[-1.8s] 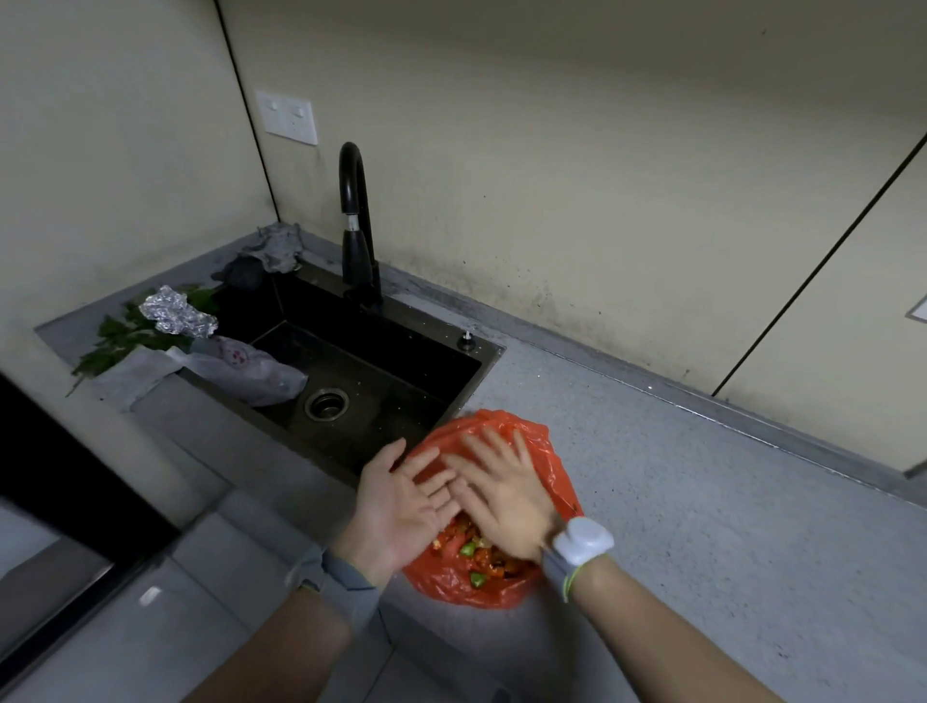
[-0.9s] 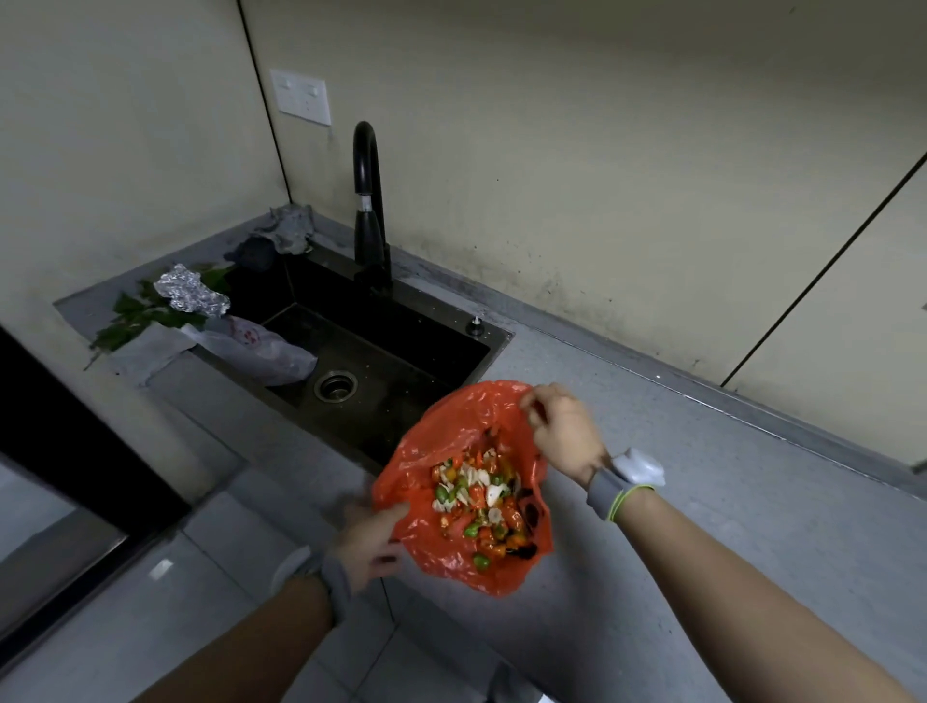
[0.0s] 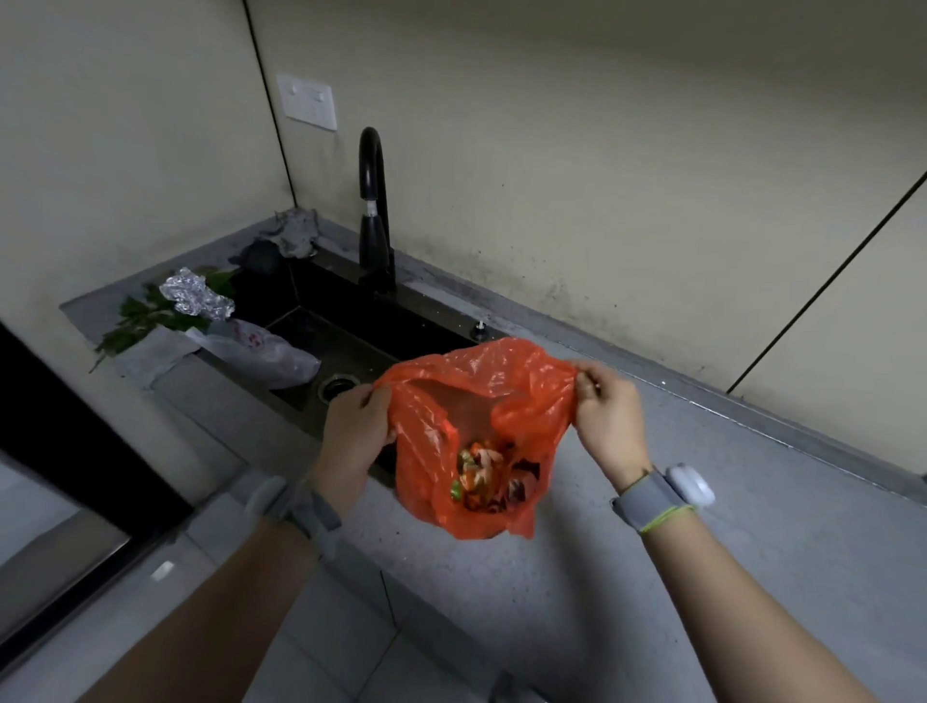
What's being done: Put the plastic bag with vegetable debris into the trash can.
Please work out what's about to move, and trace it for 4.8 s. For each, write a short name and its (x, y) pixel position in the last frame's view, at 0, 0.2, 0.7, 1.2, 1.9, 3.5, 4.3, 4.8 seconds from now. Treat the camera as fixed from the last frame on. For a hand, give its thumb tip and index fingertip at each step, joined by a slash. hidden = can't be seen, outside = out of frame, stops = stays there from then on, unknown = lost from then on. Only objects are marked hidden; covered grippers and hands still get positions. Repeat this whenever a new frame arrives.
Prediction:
red plastic bag: (478, 432) (478, 421) (503, 432) (506, 442) (513, 485) (656, 491) (661, 427) (653, 418)
left hand: (384, 390)/(394, 408) (360, 381)/(375, 392) (374, 400)/(380, 385) (396, 408)/(381, 388) (417, 520)/(403, 488) (542, 459)/(516, 437) (580, 446)/(552, 440) (545, 516)/(526, 459)
right hand: (578, 381)/(557, 371) (601, 381)/(578, 371) (465, 521)/(468, 504) (490, 527)/(465, 506) (598, 481)/(590, 456) (475, 319)/(484, 337) (514, 456)/(535, 420) (497, 450)/(499, 420)

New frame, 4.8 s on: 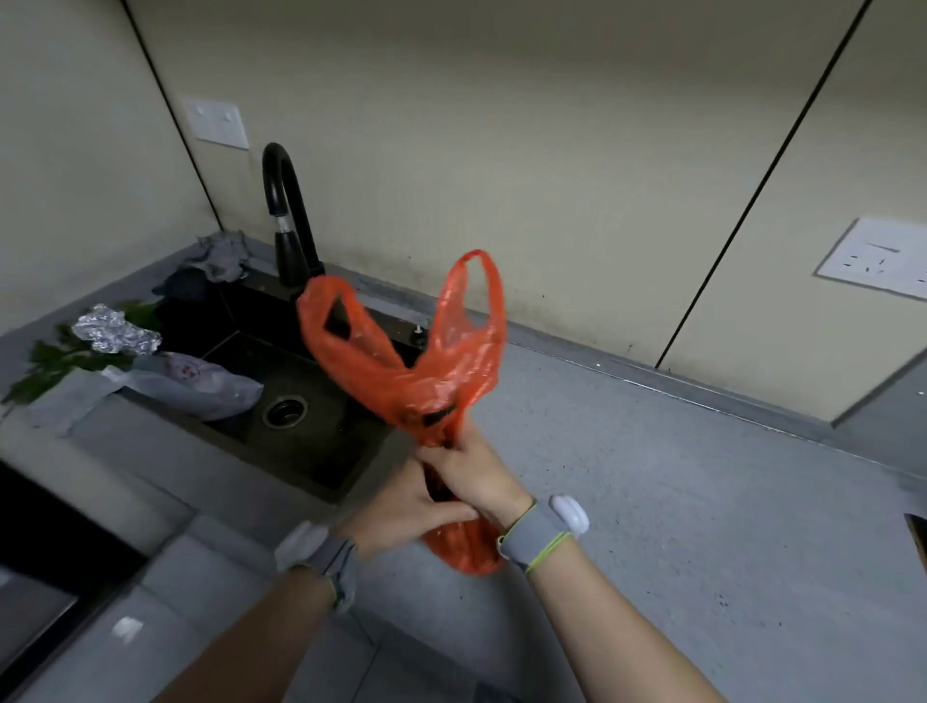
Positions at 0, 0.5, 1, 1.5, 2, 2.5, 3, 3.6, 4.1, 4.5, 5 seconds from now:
red plastic bag: (435, 399) (361, 452) (159, 656) outside hidden hidden outside outside outside outside outside
left hand: (473, 509)/(454, 456) (405, 453)/(394, 450) (177, 621)/(211, 605) outside unknown
right hand: (418, 450)/(419, 421) (438, 463)/(428, 436) (346, 603)/(333, 595) outside unknown

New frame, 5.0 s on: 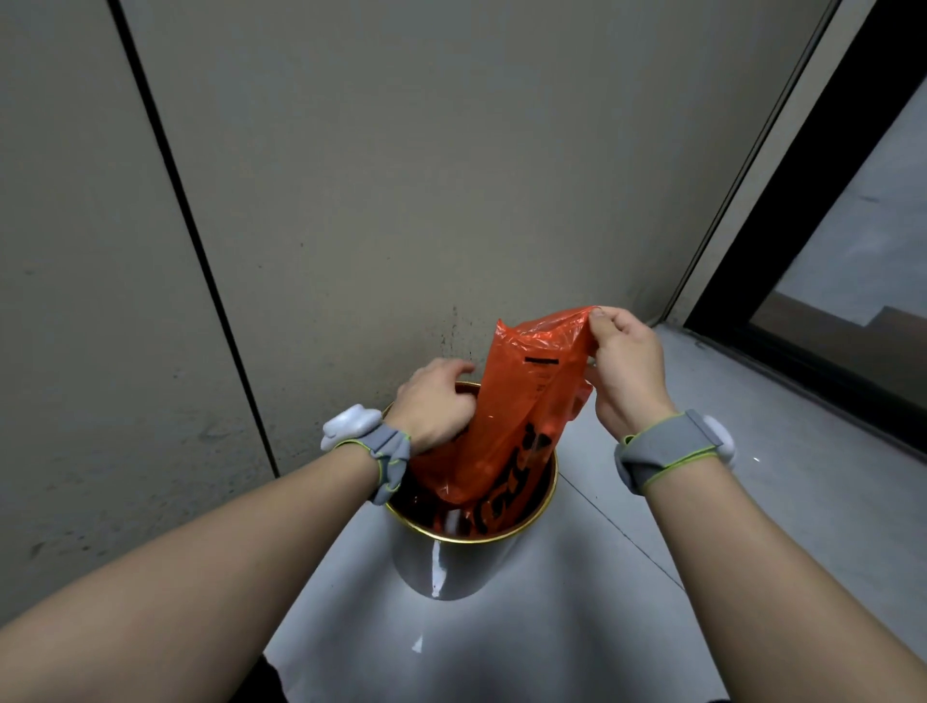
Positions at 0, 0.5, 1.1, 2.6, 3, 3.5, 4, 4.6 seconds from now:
red plastic bag: (514, 420) (501, 417) (485, 411) (468, 368) (475, 371) (470, 399) (510, 363) (516, 364)
left hand: (469, 401)/(479, 369) (493, 311)/(497, 335) (525, 294)/(525, 302) (464, 240)/(471, 249) (456, 239)/(460, 252) (445, 278)/(443, 294) (463, 257)/(460, 273) (453, 249)/(452, 265)
right hand: (593, 312)/(578, 317) (585, 304)/(567, 310) (559, 289)/(550, 293) (547, 305)/(546, 310) (557, 283)/(553, 290) (545, 326)/(549, 343) (604, 268)/(594, 280) (602, 270)/(595, 283)

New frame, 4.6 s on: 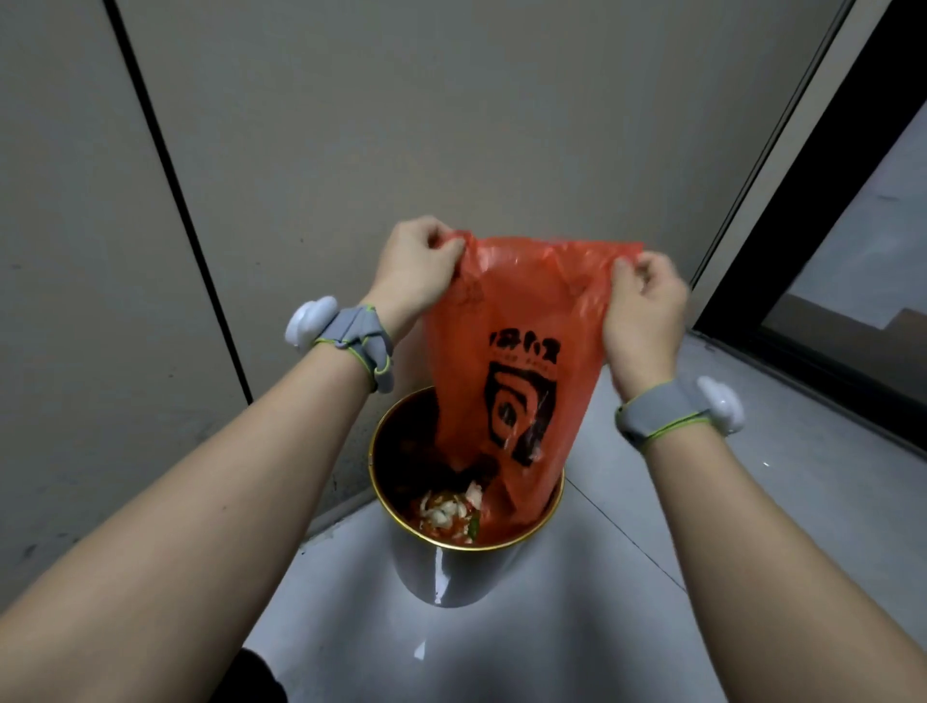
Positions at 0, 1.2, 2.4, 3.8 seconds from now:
red plastic bag: (521, 365) (484, 421) (487, 401) (477, 432)
left hand: (457, 246)/(456, 262) (472, 288)/(475, 310) (503, 269)/(514, 289) (483, 467)/(468, 417)
right hand: (612, 268)/(604, 281) (524, 341)/(540, 354) (481, 316)/(508, 276) (488, 457)/(511, 413)

